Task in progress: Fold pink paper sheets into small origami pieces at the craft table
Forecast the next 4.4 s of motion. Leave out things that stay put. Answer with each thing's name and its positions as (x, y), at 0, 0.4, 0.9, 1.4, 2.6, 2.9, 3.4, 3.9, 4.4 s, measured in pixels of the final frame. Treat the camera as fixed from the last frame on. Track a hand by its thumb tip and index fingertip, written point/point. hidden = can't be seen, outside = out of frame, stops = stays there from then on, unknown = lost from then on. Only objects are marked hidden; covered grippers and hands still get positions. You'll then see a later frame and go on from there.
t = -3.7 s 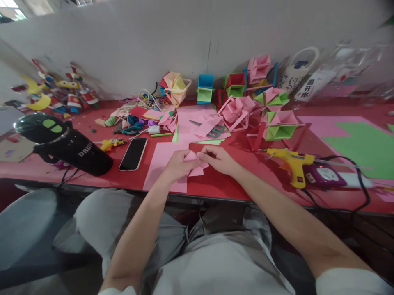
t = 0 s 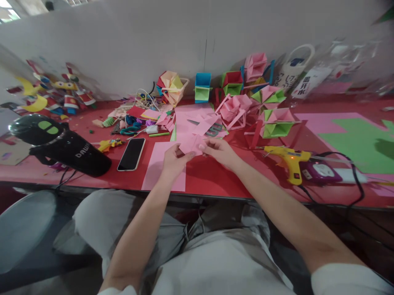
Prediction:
small folded pink origami paper: (193, 146) (193, 156) (195, 157) (194, 155) (195, 159) (196, 161) stops
right hand: (200, 147)/(203, 151) (197, 156)/(210, 160) (199, 149)/(198, 150) (197, 154)/(193, 142) (197, 153)/(200, 154) (198, 155)/(199, 154) (201, 158)/(199, 160) (201, 161)/(195, 162) (199, 162)/(197, 164)

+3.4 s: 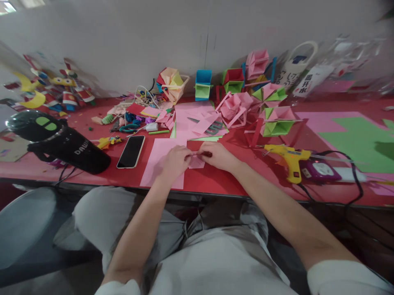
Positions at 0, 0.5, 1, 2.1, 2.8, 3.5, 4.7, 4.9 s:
small folded pink origami paper: (196, 161) (194, 161) (195, 161) (195, 162) (196, 163) (195, 149) (194, 154) (194, 154)
left hand: (189, 156)/(194, 157) (189, 158)/(194, 158) (188, 158)/(195, 160) (188, 164)/(191, 168) (189, 160)/(195, 151) (187, 153)/(193, 152) (190, 156)/(195, 155) (189, 156)/(193, 156)

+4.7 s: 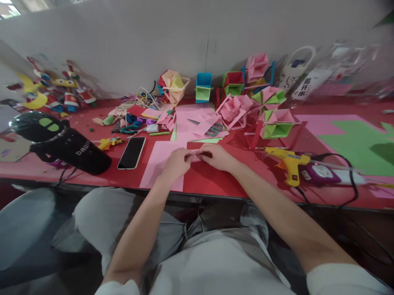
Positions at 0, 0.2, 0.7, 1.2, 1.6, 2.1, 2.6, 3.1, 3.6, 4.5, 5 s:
small folded pink origami paper: (194, 156) (194, 155) (194, 155) (194, 155) (194, 155) (195, 155) (195, 155) (198, 158) (198, 156) (202, 144) (206, 146)
left hand: (190, 158)/(195, 157) (190, 158)/(193, 157) (186, 158)/(189, 158) (189, 168)/(195, 164) (188, 171)/(195, 164) (187, 171)/(194, 164) (190, 168)/(196, 164) (193, 159)/(194, 160) (193, 162)/(191, 164) (196, 150)/(196, 149) (201, 149)/(204, 140)
right hand: (201, 156)/(196, 157) (202, 157)/(198, 157) (203, 157)/(199, 158) (202, 158)/(196, 158) (206, 162)/(197, 163) (209, 161)/(200, 163) (209, 164)/(201, 164) (210, 152)/(205, 153) (208, 152)/(205, 155) (209, 145)/(208, 148) (207, 148)/(214, 155)

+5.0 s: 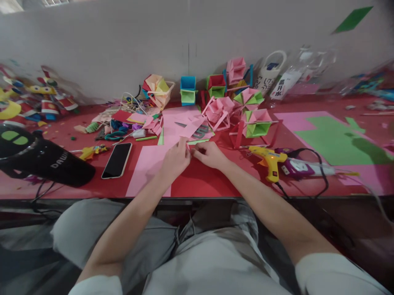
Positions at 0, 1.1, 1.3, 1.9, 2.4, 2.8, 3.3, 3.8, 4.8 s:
small folded pink origami paper: (191, 148) (191, 149) (191, 146) (188, 147) (188, 145) (189, 145) (196, 141) stops
left hand: (186, 151)/(189, 143) (186, 152)/(186, 144) (185, 153)/(186, 143) (188, 157)/(189, 143) (187, 155)/(186, 138) (187, 155)/(186, 138) (191, 151)/(194, 140) stops
right hand: (192, 151)/(199, 157) (193, 152)/(199, 158) (195, 151)/(202, 157) (194, 149)/(200, 153) (196, 145)/(194, 155) (194, 142)/(198, 154) (197, 141)/(198, 145) (194, 148)/(193, 144) (197, 146)/(197, 145)

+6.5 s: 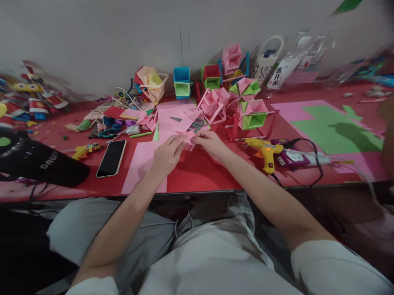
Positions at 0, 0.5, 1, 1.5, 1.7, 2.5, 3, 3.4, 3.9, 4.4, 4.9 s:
small folded pink origami paper: (188, 140) (189, 140) (191, 142) (194, 133) (199, 128) (201, 121) (201, 126) (199, 125) (196, 131) (195, 136) (194, 137)
left hand: (185, 144)/(189, 137) (184, 144)/(187, 136) (185, 143)/(188, 136) (187, 135)/(190, 129) (191, 131)/(196, 126) (195, 126)/(201, 123) (195, 129)/(201, 126) (193, 128)/(198, 123) (189, 128)/(193, 130) (191, 131)/(194, 133) (191, 132)/(193, 135)
right hand: (191, 141)/(195, 142) (192, 139)/(196, 135) (195, 138)/(190, 137) (205, 135)/(193, 129) (207, 130)/(198, 124) (200, 127)/(200, 121) (199, 131)/(199, 126) (198, 121)/(200, 122) (195, 124)/(198, 128) (195, 129)/(197, 135) (195, 129)/(195, 134)

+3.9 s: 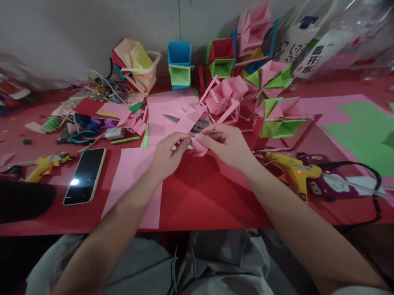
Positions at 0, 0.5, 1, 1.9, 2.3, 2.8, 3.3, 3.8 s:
small folded pink origami paper: (198, 145) (195, 152) (195, 154) (189, 150) (187, 148) (190, 153) (193, 156) (188, 152)
left hand: (188, 140)/(193, 140) (190, 144)/(194, 146) (190, 145)/(193, 148) (188, 140)/(188, 145) (187, 139)/(186, 143) (192, 146)/(192, 147) (193, 148)/(194, 150) (190, 144)/(192, 147)
right hand: (196, 137)/(200, 140) (197, 144)/(199, 150) (197, 145)/(196, 149) (193, 152)/(195, 147) (194, 152)/(196, 148) (196, 145)/(197, 146) (194, 144)/(196, 147) (195, 150)/(195, 148)

